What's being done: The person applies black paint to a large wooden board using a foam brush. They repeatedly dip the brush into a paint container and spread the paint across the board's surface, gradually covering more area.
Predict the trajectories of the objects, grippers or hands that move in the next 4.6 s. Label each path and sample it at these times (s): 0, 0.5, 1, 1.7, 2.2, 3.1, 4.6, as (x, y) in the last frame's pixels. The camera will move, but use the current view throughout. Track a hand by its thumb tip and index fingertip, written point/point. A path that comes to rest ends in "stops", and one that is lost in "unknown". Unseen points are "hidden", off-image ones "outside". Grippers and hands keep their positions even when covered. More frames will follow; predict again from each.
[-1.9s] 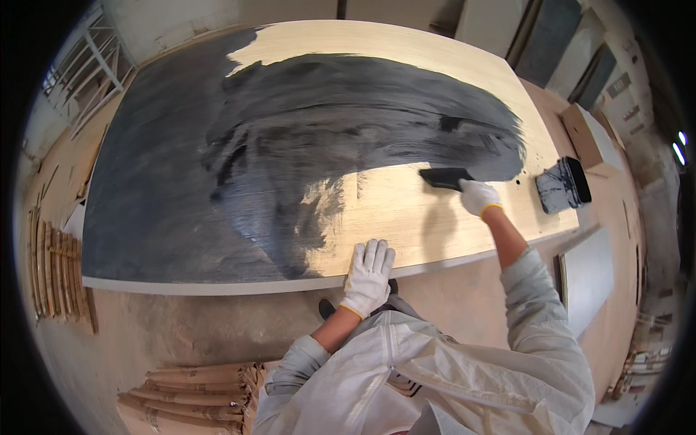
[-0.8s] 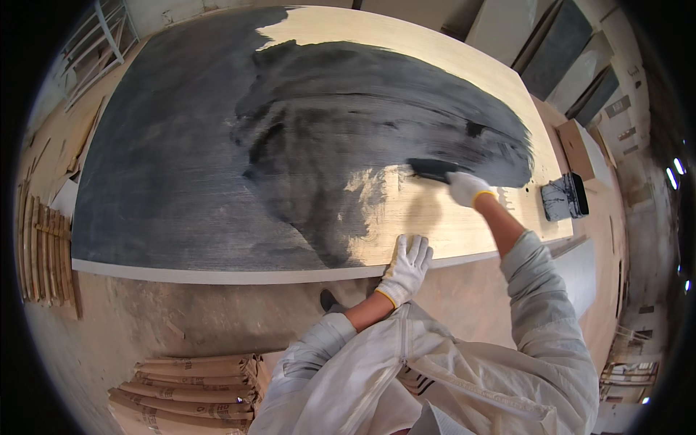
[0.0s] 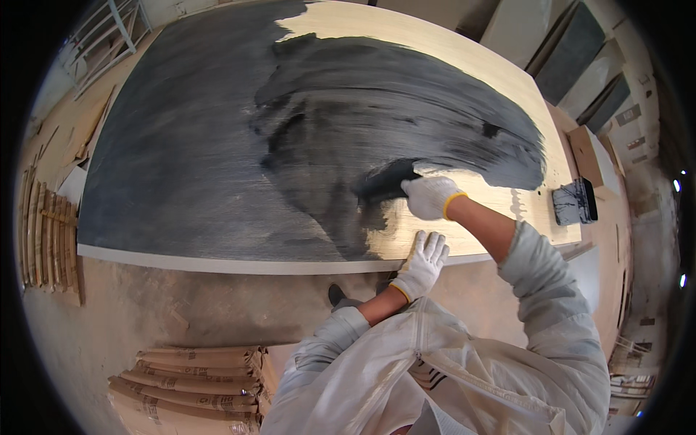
wide black foam brush: (389, 182) (416, 170) (326, 141) (266, 110) (272, 168) (443, 207) (389, 179)
left hand: (438, 266)/(445, 244) (441, 269)/(449, 246) (444, 269)/(451, 245) (450, 267)/(453, 246) (446, 264)/(449, 242) (452, 246)/(436, 225) (393, 191)/(374, 181)
right hand: (416, 196)/(413, 193) (440, 185)/(432, 173) (362, 138)/(342, 128) (297, 100)/(272, 102) (312, 138)/(284, 150) (457, 236)/(440, 224) (532, 265)/(524, 261)

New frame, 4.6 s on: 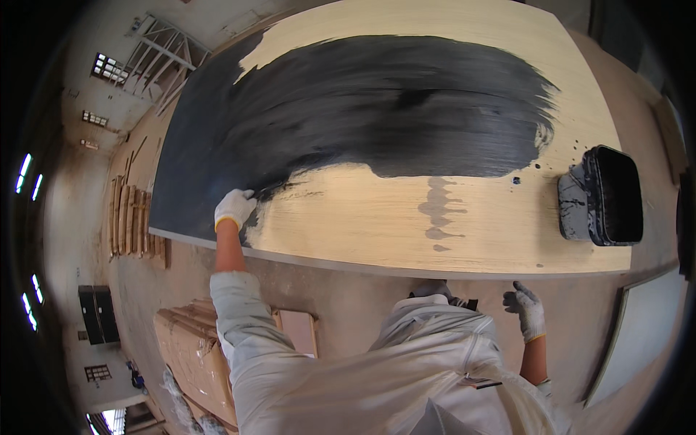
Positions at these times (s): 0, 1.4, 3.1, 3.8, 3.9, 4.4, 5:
wide black foam brush: (261, 188) (627, 163) (592, 201) (279, 219) (279, 221) (501, 255) (508, 188)
left hand: (256, 198)/(251, 192) (557, 262)/(539, 226) (477, 285)/(473, 261) (318, 356)/(317, 350) (321, 358)/(320, 352) (324, 340)/(326, 334) (332, 347)/(331, 340)
right hand: (519, 292)/(515, 283) (631, 224)/(635, 211) (613, 236)/(617, 216) (281, 239)/(290, 224) (283, 242)/(291, 229) (496, 284)/(502, 270) (510, 213)/(509, 204)

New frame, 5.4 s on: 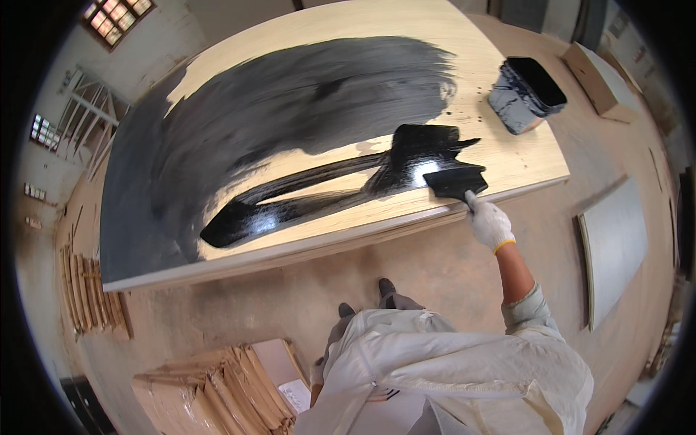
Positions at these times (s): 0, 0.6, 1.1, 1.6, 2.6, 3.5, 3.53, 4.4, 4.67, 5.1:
wide black foam brush: (458, 183) (311, 162) (389, 175) (279, 170) (268, 202) (304, 159) (312, 153) (399, 144) (417, 140) (456, 115)
left hand: (325, 356)/(322, 352) (304, 354)/(304, 349) (276, 356)/(276, 351) (277, 354)/(278, 349) (282, 355)/(282, 350) (274, 334)/(273, 328) (274, 332)/(273, 326) (282, 337)/(283, 334) (286, 329)/(286, 326) (303, 333)/(300, 330)
right hand: (465, 213)/(463, 194) (319, 181)/(321, 174) (398, 197)/(402, 181) (291, 191)/(295, 175) (278, 221)/(281, 197) (312, 175)/(319, 167) (319, 171)/(326, 164) (409, 166)/(409, 160) (430, 165)/(426, 153) (479, 135)/(464, 121)

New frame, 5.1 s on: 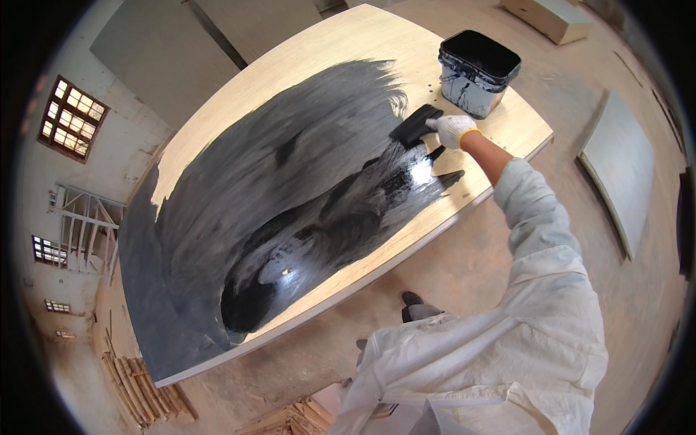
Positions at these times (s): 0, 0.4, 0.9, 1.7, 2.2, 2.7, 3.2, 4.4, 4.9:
wide black foam brush: (416, 126) (404, 109) (410, 118) (443, 137) (433, 164) (475, 161) (459, 204) (443, 208) (472, 184)
left hand: (352, 376)/(348, 373) (357, 380)/(352, 377) (363, 382)/(358, 379) (352, 382)/(349, 378) (354, 378)/(350, 373) (356, 378)/(352, 372) (351, 379)/(349, 374) (333, 376)/(332, 371) (368, 379)/(365, 374)
right hand: (446, 137)/(427, 128) (438, 113)/(415, 104) (443, 109)/(422, 110) (468, 137)/(458, 134) (471, 153)/(450, 152) (499, 171)/(487, 164) (480, 212)/(477, 204) (463, 222)/(461, 210) (503, 191)/(491, 181)

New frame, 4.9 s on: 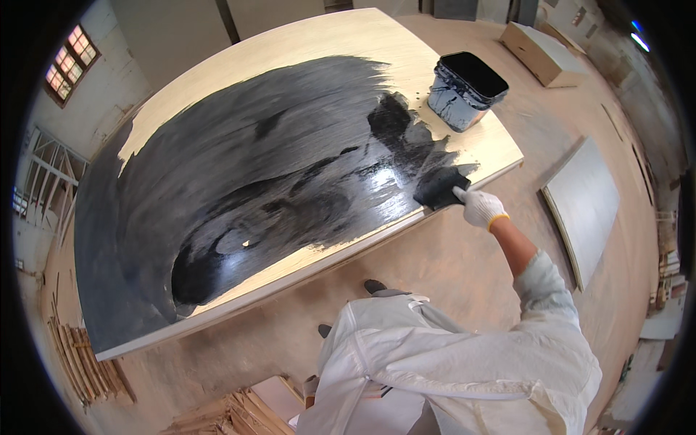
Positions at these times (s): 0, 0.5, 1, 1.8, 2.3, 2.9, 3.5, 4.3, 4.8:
wide black foam brush: (443, 188) (367, 173) (371, 168) (279, 209) (210, 254) (186, 271) (181, 272) (213, 278) (206, 280)
left hand: (313, 371)/(310, 367) (327, 351)/(322, 347) (371, 378)/(368, 377) (368, 381)/(362, 380) (366, 379)/(362, 378) (346, 392)/(344, 390) (354, 392)/(351, 391) (365, 387)/(362, 386) (362, 389)/(359, 388)
right hand: (472, 199)/(461, 189) (404, 164)/(377, 162) (407, 140)/(401, 136) (277, 167)/(278, 158) (194, 216)/(194, 208) (164, 236)/(163, 230) (156, 248)/(154, 242) (181, 250)/(177, 243) (184, 257)/(181, 250)

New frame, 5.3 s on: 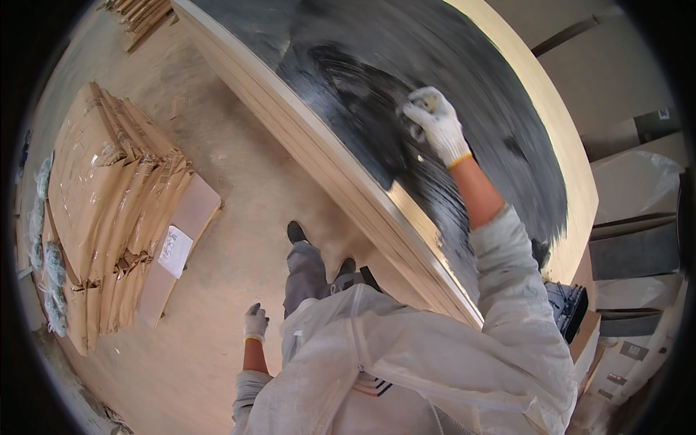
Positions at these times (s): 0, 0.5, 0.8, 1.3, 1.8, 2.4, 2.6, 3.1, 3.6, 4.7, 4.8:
wide black foam brush: (383, 137) (414, 167) (429, 200) (450, 224) (446, 172) (434, 145) (397, 99) (310, 51) (415, 166) (486, 284) (487, 282)
left hand: (262, 309)/(259, 301) (269, 320)/(266, 314) (260, 312)/(256, 304) (264, 310)/(261, 302) (254, 299)/(251, 292) (262, 314)/(259, 308) (250, 301)/(249, 296) (242, 295)/(239, 288) (280, 311)/(276, 303) (324, 370)/(319, 364) (322, 369)/(317, 363)
right hand: (410, 108)/(414, 103) (445, 138)/(449, 131) (462, 162)/(465, 152) (483, 196)/(487, 188) (490, 148)/(492, 143) (473, 122)/(476, 118) (435, 74)/(436, 73) (337, 18)/(340, 18) (442, 134)/(443, 128) (518, 261)/(520, 252) (517, 259)/(519, 250)

